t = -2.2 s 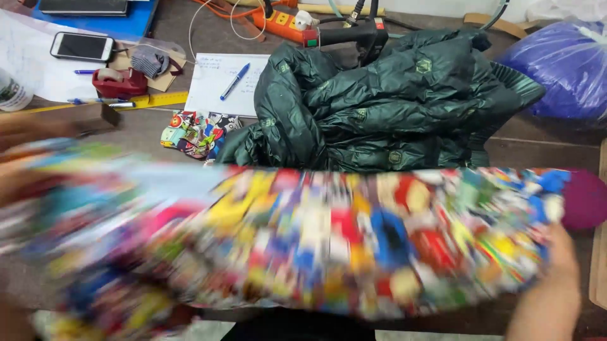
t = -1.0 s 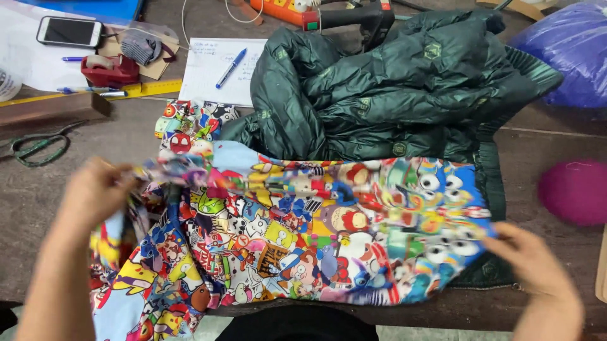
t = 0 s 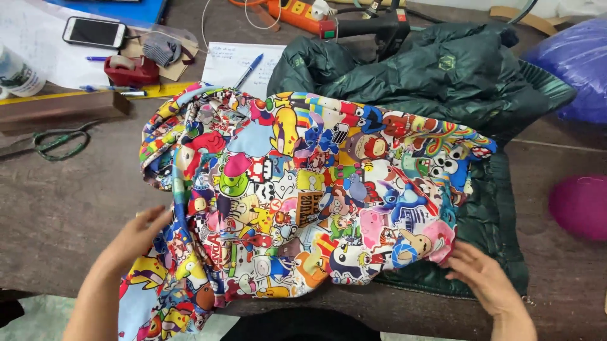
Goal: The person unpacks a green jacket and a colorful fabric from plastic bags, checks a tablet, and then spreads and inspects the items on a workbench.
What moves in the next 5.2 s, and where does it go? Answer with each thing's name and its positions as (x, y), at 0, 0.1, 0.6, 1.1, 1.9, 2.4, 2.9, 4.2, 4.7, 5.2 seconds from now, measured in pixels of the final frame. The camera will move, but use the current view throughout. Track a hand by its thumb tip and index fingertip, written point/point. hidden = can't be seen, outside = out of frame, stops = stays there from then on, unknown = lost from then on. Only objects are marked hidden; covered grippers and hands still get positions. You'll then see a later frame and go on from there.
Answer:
colorful cartoon-print garment: (289, 199) (289, 199) (284, 202) (300, 216) (299, 212) (272, 258) (287, 234) (332, 209) (320, 212) (310, 199)
left hand: (171, 212)/(165, 208) (174, 233)/(163, 230) (28, 188)/(25, 178) (171, 243)/(129, 199) (114, 252)/(94, 229) unknown
right hand: (451, 263)/(449, 242) (442, 266)/(436, 248) (573, 229)/(576, 216) (507, 266)/(515, 261) (474, 306)/(488, 323) outside outside/(591, 217) (491, 264)/(492, 260) (466, 288)/(466, 276) (496, 253)/(516, 244)

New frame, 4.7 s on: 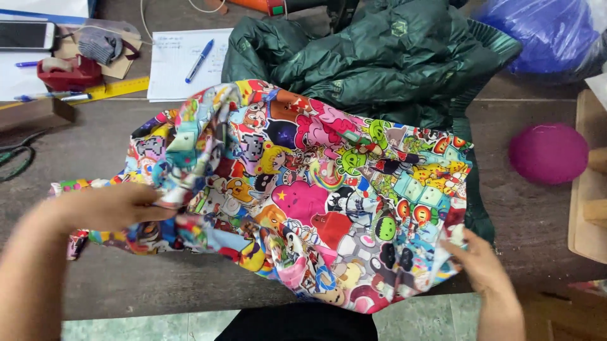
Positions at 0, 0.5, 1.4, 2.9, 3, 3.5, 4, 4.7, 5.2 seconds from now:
colorful cartoon-print garment: (294, 194) (281, 182) (280, 199) (286, 201) (283, 201) (276, 199) (275, 191) stops
left hand: (172, 215)/(142, 219) outside/(147, 1) (101, 277)/(114, 274) (116, 149)/(106, 141) (158, 147)/(129, 123) (170, 115)/(161, 112) (188, 160)/(172, 126) (186, 169)/(170, 143) (185, 169)/(171, 143)
right hand: (441, 245)/(440, 234) (465, 208)/(482, 197) (476, 202)/(481, 201) (482, 200)/(477, 205) (482, 201)/(479, 204) (477, 197)/(477, 200) (464, 193)/(457, 198) (468, 188)/(457, 205) (468, 189)/(458, 204)

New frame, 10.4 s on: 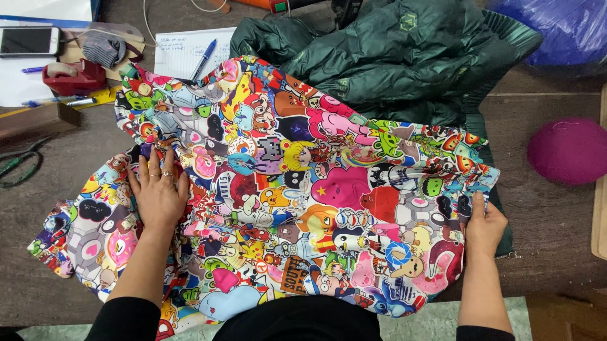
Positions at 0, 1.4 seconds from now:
left hand: (186, 174)/(170, 149) (181, 232)/(165, 202)
right hand: (478, 194)/(468, 203) (474, 214)/(479, 211)

